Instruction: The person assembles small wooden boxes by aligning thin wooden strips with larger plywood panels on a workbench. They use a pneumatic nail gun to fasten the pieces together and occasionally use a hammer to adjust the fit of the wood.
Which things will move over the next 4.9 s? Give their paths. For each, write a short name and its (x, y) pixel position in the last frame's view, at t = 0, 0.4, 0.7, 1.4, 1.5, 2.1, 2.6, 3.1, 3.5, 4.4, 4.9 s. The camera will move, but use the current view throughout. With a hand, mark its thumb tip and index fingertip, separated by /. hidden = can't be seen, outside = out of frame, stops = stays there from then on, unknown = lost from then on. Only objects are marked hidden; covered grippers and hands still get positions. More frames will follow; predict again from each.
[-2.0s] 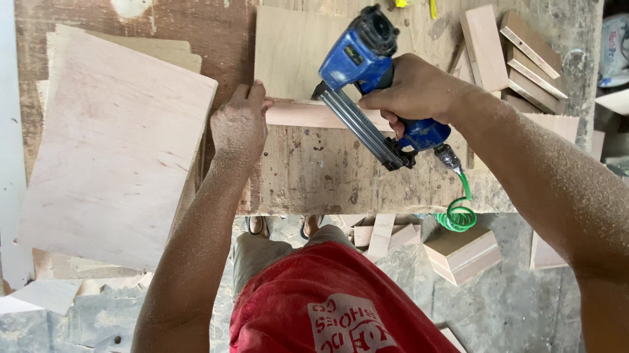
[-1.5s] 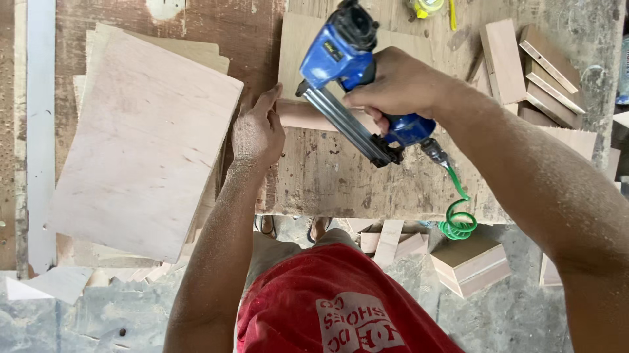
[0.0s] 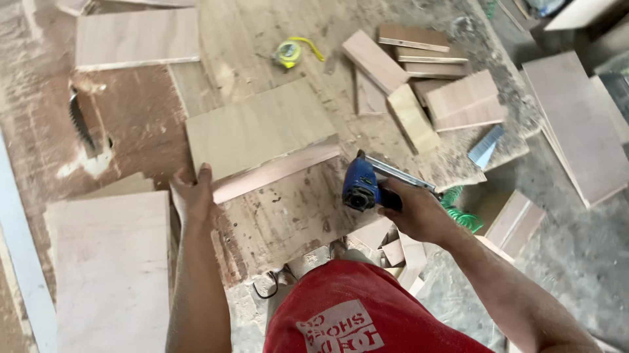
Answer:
blue pneumatic nail gun: (381, 189) (409, 175) (393, 172) (381, 170) stops
plywood panel with attached side strip: (262, 137) (258, 141) (242, 119) (305, 169) (300, 166) (272, 179) (236, 197) (216, 215) stops
flat plywood panel: (110, 275) (110, 275) (110, 275) (110, 275) (110, 275) (110, 275) (110, 275) (110, 275) (113, 275) (101, 244) (227, 160)
short plywood spacer piece: (462, 95) (462, 95) (462, 95) (462, 95) (468, 95) (474, 57) (328, 114) (283, 132) (272, 132) (276, 142) hidden
left hand: (214, 173)/(191, 174) (200, 167)/(184, 170) (231, 190)/(214, 183) (321, 223)/(318, 217) (293, 232)/(313, 216) (259, 217)/(268, 207) (273, 205)/(270, 196) (206, 268)/(149, 270) (172, 305)/(123, 307) outside (136, 234)/(129, 221)
right hand: (379, 215)/(377, 189) (392, 203)/(385, 182) (376, 201)/(370, 182) (431, 110)/(457, 93) (433, 100)/(454, 85) (462, 85)/(490, 57) (338, 136)/(336, 96) (296, 152)/(282, 117) (269, 164)/(259, 119) (216, 177)/(216, 172) (297, 114)/(295, 100)

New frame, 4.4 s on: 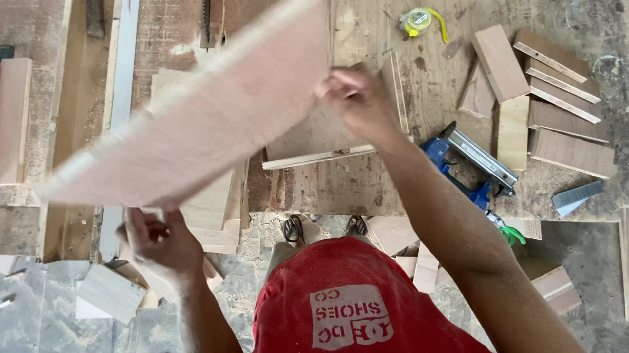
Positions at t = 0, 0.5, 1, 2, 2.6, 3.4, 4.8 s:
plywood panel with attached side strip: (319, 137) (319, 137) (319, 137) (340, 161) (332, 158) (324, 153) (312, 153)
flat plywood panel: (201, 118) (330, 95) (324, 104) (329, 122) (327, 128) (325, 123) (327, 116)
left hand: (165, 209)/(147, 202) (236, 120)/(232, 107) (263, 142)/(249, 123) (259, 168)/(267, 166) (257, 165)/(252, 156) (273, 167)/(259, 155) (281, 166)/(273, 157)
right hand: (323, 101)/(325, 97) (423, 74)/(425, 61) (397, 94)/(405, 79) (410, 136)/(408, 142) (413, 146)/(413, 132) (414, 148)/(408, 139) (413, 146)/(409, 139)

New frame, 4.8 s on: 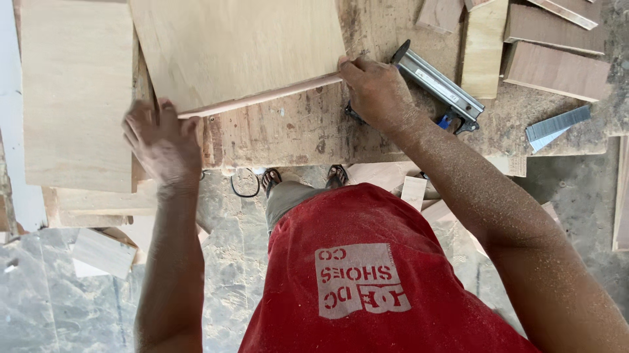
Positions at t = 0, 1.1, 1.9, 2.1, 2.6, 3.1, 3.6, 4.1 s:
blue pneumatic nail gun: (432, 93) (432, 93) (432, 92) (391, 84) (382, 81) (379, 82) (331, 91) (322, 93)
plywood panel with attached side strip: (263, 97) (298, 101) stops
flat plywood panel: (241, 44) (256, 34) (228, 39) (220, 40) (220, 43) (222, 39) (217, 36) (205, 43)
left hand: (194, 114)/(173, 103) (314, 81)/(298, 73) (291, 84)/(290, 75) (290, 86)/(289, 74) (293, 92)/(290, 75) (297, 92)/(287, 82) (208, 113)/(198, 109) (187, 113)/(179, 109)
right hand: (348, 75)/(344, 68) (354, 89)/(353, 69) (399, 112)/(420, 119) (367, 93)/(384, 121) (364, 95)/(377, 120) (361, 101)/(375, 122) (314, 109)/(330, 128) (309, 114)/(327, 130)

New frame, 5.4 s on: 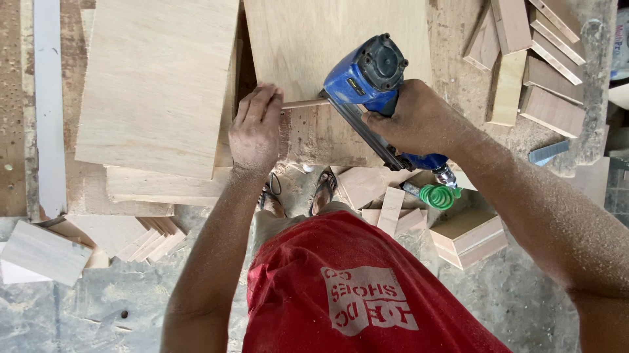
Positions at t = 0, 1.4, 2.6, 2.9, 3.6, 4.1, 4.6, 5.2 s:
blue pneumatic nail gun: (375, 103) (324, 102) (475, 119) stops
plywood panel with attached side strip: (305, 103) hidden (308, 87) (322, 43) (347, 86) (354, 84) (346, 89) (368, 53)
flat plywood panel: (329, 44) (341, 31) (333, 22) (356, 9) (369, 4) (377, 13) (366, 1) (343, 41)
short plywood spacer piece: hidden hidden hidden hidden hidden (436, 48) outside (477, 3)
left hand: (278, 104)/(282, 95) (263, 123)/(266, 107) (251, 82)/(245, 50) (309, 49)/(282, 9) (340, 54)/(313, 16) (348, 74)/(313, 26) (337, 96)/(323, 73) (325, 129)/(304, 100)
right hand: (371, 120)/(374, 114) (310, 124)/(324, 125) (444, 90)/(439, 83) (410, 110)/(399, 100) (414, 85)/(414, 75) (468, 64)/(470, 55) (531, 25)/(541, 7) (400, 90)/(399, 79)

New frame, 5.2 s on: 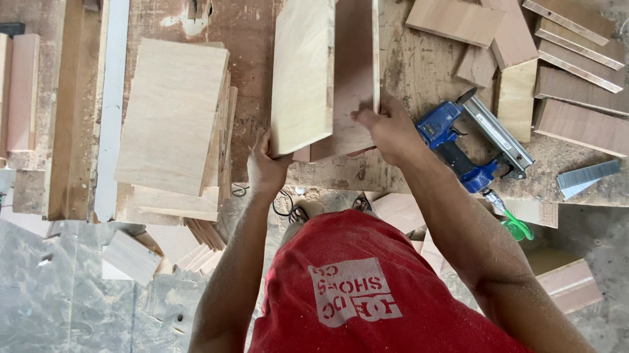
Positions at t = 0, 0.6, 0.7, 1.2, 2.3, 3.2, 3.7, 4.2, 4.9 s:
plywood panel with attached side strip: (354, 83) (321, 85) (319, 86) (312, 90) (303, 81) (307, 95) (302, 79) (332, 171) hidden
flat plywood panel: (302, 78) (290, 89) (289, 90) (285, 89) (286, 87) (285, 86) (271, 64) (350, 87) (355, 92)
left hand: (295, 153)/(277, 130) (305, 158)/(282, 125) (303, 118)/(274, 95) (288, 122)/(268, 92) (284, 123)/(272, 97) (270, 79)/(255, 56) (270, 92)/(264, 73) (289, 112)/(290, 104) (206, 181)/(212, 170)
right hand: (361, 115)/(363, 105) (337, 140)/(346, 109) (334, 138)/(345, 104) (321, 125)/(332, 96) (308, 132)/(322, 100) (310, 92)/(315, 75) (300, 97)/(315, 85) (358, 127)/(382, 112) (361, 143)/(374, 132)

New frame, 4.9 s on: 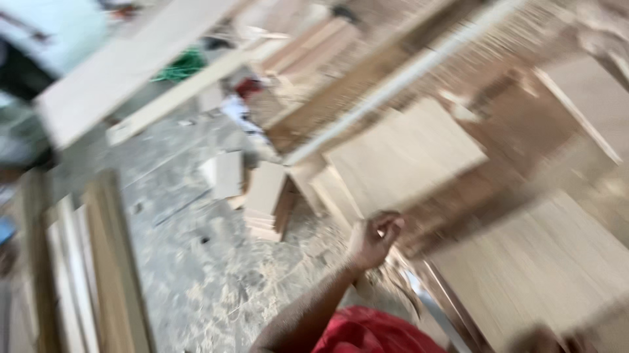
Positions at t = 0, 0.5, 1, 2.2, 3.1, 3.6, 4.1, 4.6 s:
plywood panel with attached side strip: hidden hidden hidden hidden (543, 304) (524, 282) (532, 287) (508, 283)
flat plywood panel: (536, 275) (536, 275) (536, 275) (508, 269) (530, 253) (526, 238) (534, 237) (525, 237)
claw hammer: hidden (528, 8) (528, 8) outside outside outside outside (602, 322)
left hand: (397, 225)/(403, 219) (343, 228)/(352, 225) (368, 97)/(369, 91) (437, 27)/(417, 41) (435, 269)/(428, 268) (459, 210)/(434, 198) (480, 219)/(444, 212) (481, 217)/(446, 213)

